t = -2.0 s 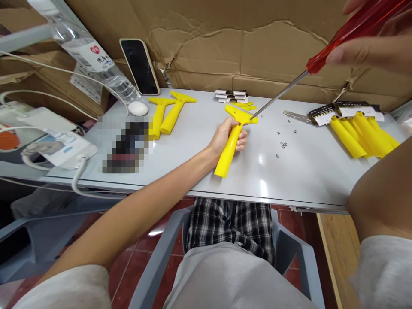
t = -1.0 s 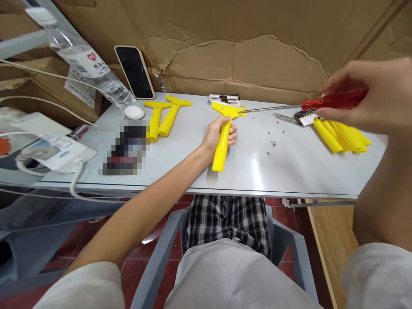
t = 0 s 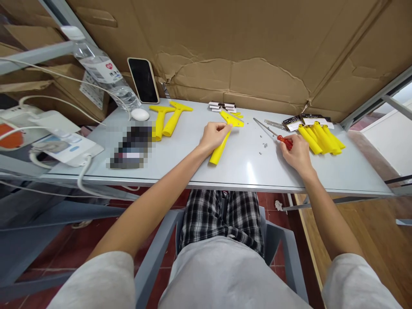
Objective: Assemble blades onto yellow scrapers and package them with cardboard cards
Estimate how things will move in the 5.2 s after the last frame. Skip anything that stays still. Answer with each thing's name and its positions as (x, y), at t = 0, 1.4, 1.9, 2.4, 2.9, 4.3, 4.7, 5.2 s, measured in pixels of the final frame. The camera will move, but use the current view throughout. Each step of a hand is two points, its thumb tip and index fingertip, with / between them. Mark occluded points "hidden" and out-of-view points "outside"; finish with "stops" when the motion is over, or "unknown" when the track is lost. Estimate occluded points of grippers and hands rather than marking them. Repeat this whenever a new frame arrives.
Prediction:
yellow scraper: (225, 138) (224, 146) (224, 147) (232, 150) stops
left hand: (231, 126)/(226, 134) (224, 133)/(223, 134) (224, 134)/(223, 135) (233, 136)/(232, 139) (221, 150)/(223, 150) (222, 155)/(221, 143) (224, 145)/(225, 143) (233, 152)/(234, 146)
right hand: (282, 142)/(283, 140) (275, 129)/(272, 129) (259, 129)/(247, 128) (266, 142)/(260, 139) (265, 144)/(259, 145) (238, 158)/(242, 145) stops

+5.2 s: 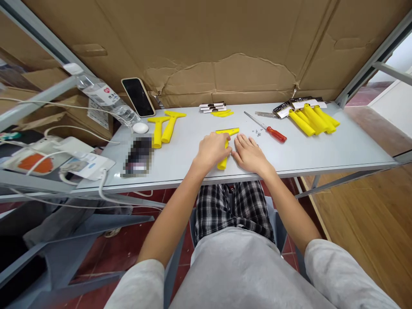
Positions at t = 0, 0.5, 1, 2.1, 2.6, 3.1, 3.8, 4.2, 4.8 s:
yellow scraper: (226, 146) (210, 146) (221, 147) stops
left hand: (227, 147)/(228, 141) (212, 146)/(218, 143) (223, 145)/(219, 137) (212, 151)/(214, 148) (215, 154)/(216, 146) (215, 155)/(217, 147) (214, 157)/(218, 141) (214, 156)/(222, 144) (213, 157)/(221, 144)
right hand: (232, 152)/(234, 139) (232, 152)/(235, 139) (232, 152)/(234, 140) (264, 137)/(261, 135) (263, 133)/(264, 136) (261, 138)/(261, 138) (226, 132)/(230, 130) (221, 132)/(227, 133) (232, 128)/(226, 133)

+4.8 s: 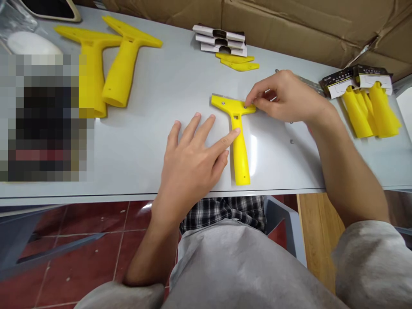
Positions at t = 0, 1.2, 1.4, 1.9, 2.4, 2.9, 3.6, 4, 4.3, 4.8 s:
yellow scraper: (239, 137) (239, 137) (239, 137) (239, 137) (239, 137) (238, 139) (233, 141) (223, 122) (224, 115) (244, 127)
left hand: (222, 152)/(237, 130) (218, 147)/(221, 121) (217, 148)/(220, 123) (218, 149)/(220, 124) (219, 149)/(219, 124) (232, 118)/(241, 105) (242, 127)/(243, 107) (235, 114)/(241, 106) (243, 111)/(254, 97) (258, 114)/(252, 91)
right hand: (259, 102)/(245, 107) (250, 152)/(255, 123) (250, 151)/(256, 124) (249, 152)/(254, 124) (250, 152)/(255, 124) (301, 140)/(287, 133) (280, 116)/(269, 119) (267, 106)/(261, 106) (273, 112)/(263, 115) (290, 80)/(281, 78)

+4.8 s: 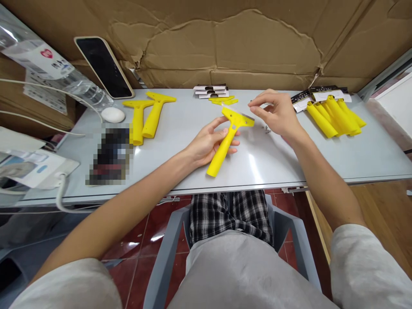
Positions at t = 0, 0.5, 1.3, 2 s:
left hand: (232, 130)/(231, 117) (239, 136)/(240, 124) stops
right hand: (246, 107)/(246, 106) (235, 122)/(236, 119) (231, 120)/(238, 119) (229, 117)/(239, 117)

